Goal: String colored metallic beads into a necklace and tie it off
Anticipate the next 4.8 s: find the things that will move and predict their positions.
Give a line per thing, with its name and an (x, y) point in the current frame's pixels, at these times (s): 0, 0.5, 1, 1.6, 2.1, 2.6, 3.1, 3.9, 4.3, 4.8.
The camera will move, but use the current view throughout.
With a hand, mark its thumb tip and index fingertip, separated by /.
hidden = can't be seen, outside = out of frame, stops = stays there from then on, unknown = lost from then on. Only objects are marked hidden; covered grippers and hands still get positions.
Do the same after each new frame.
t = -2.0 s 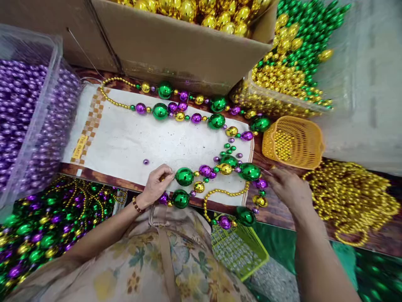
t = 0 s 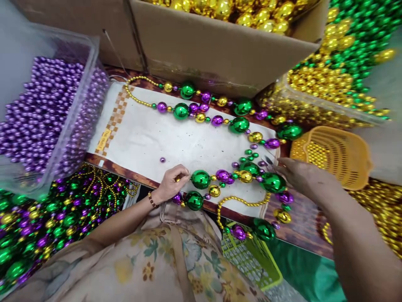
pink thread snips: (272, 162) (291, 174) stops
small purple bead: (163, 159) (152, 153) hidden hidden hidden hidden hidden hidden hidden hidden
left hand: (189, 176)/(186, 179) (187, 176)/(184, 180) (194, 167)/(190, 170) (195, 165)/(193, 170) (192, 159)/(189, 159) (193, 149)/(186, 143) (198, 150)/(190, 147) (195, 151)/(185, 148) (192, 144)/(187, 146) (192, 143)/(184, 143)
right hand: (268, 161)/(271, 166) (156, 156)/(155, 158) (239, 147)/(237, 148) (196, 153)/(192, 158) (203, 148)/(202, 152) (202, 145)/(201, 148) (190, 136)/(190, 139) (196, 152)/(195, 157) (190, 143)/(189, 147) (211, 156)/(210, 160)

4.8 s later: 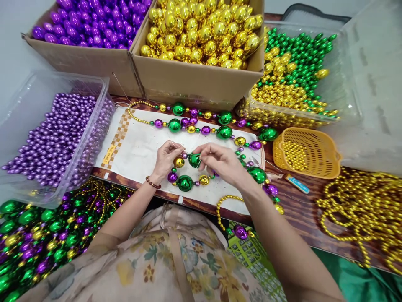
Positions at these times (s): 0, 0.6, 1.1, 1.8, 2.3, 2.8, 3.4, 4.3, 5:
pink thread snips: (276, 172) (276, 172) (276, 172) (276, 172) (276, 172) (276, 172) (276, 172) (266, 169) (285, 175)
left hand: (186, 149)/(180, 149) (193, 149)/(185, 151) (189, 155)/(185, 152) (184, 157)/(178, 155) (183, 154)/(178, 154) (180, 152)/(179, 154) (183, 156)/(176, 157) (178, 154)/(171, 149) (178, 149)/(170, 146)
right hand: (201, 156)/(201, 160) (202, 165)/(199, 167) (193, 145)/(191, 148) (189, 158)/(189, 162) (186, 150)/(181, 154) (189, 148)/(187, 151) (198, 168)/(197, 172) (260, 162)/(254, 162) (278, 179)/(278, 179)

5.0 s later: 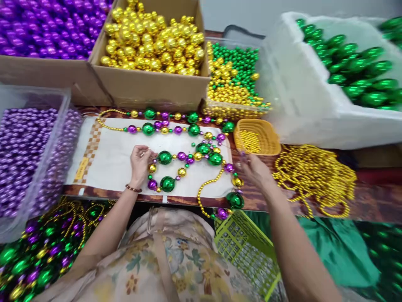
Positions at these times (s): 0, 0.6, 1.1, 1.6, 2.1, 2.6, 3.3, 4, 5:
green, purple and gold bead necklace: (195, 176) (192, 175) (192, 176) (191, 176) (191, 176) (191, 179) (192, 167) stops
pink thread snips: (242, 158) (161, 152) (160, 155) (157, 157) (151, 156) (153, 153) (173, 40) (174, 57) hidden
left hand: (153, 150)/(146, 149) (150, 149)/(146, 148) (150, 149)/(146, 148) (149, 150)/(147, 149) (148, 150)/(146, 149) (145, 148)/(142, 149) unknown
right hand: (240, 163)/(240, 163) (168, 149)/(171, 153) (168, 152)/(172, 153) (163, 159)/(167, 157) (158, 157)/(162, 159) (159, 154)/(162, 157) (178, 41)/(181, 43) (180, 65)/(181, 65) (275, 172)/(270, 173)

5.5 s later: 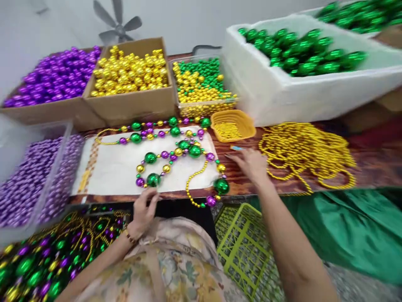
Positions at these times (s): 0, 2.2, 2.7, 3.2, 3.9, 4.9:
green, purple and gold bead necklace: (183, 169) (183, 169) (183, 169) (181, 169) (182, 166) (171, 164)
blue lighter: (236, 148) hidden hidden (274, 209) (158, 152) (163, 163)
right hand: (234, 155)/(237, 152) (363, 221)/(370, 219) (382, 234)/(388, 238) (243, 201)/(239, 198) (155, 159)/(154, 149) (152, 169)/(154, 156)

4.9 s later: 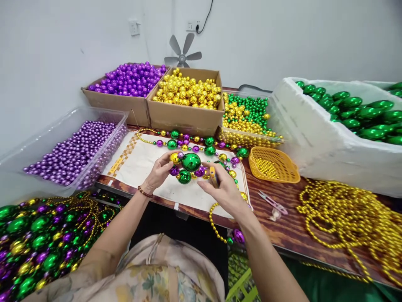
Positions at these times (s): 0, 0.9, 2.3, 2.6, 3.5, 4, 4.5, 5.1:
green, purple and gold bead necklace: (207, 180) (218, 183) (218, 186) (219, 187) (217, 187) (208, 183) (213, 181) (222, 166)
blue lighter: (214, 175) (215, 148) (201, 148) (202, 148) (201, 148) (280, 191) (250, 184) hidden
left hand: (175, 162)/(180, 152) (186, 141)/(195, 142) (188, 147)/(197, 147) (189, 147)/(197, 147) (189, 148)/(197, 148) (183, 153)/(185, 148) (190, 150)/(189, 144) (222, 117)/(218, 114)
right hand: (199, 178)/(201, 166) (208, 152)/(211, 153) (201, 143)/(209, 154) (201, 144)/(209, 155) (200, 145)/(209, 158) (274, 189)/(274, 191) (251, 184)/(250, 180) (228, 175)/(230, 161)

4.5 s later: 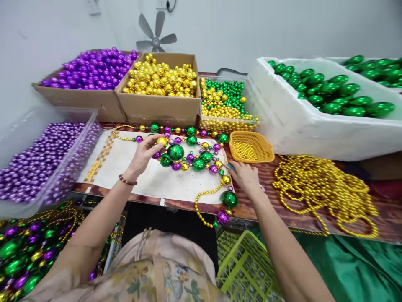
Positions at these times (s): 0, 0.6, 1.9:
green, purple and gold bead necklace: (196, 169) (203, 157) (231, 229)
left hand: (163, 144)/(164, 137) (187, 103)/(185, 101) (141, 140)/(139, 144)
right hand: (230, 167)/(229, 163) (208, 163)/(209, 149) unknown

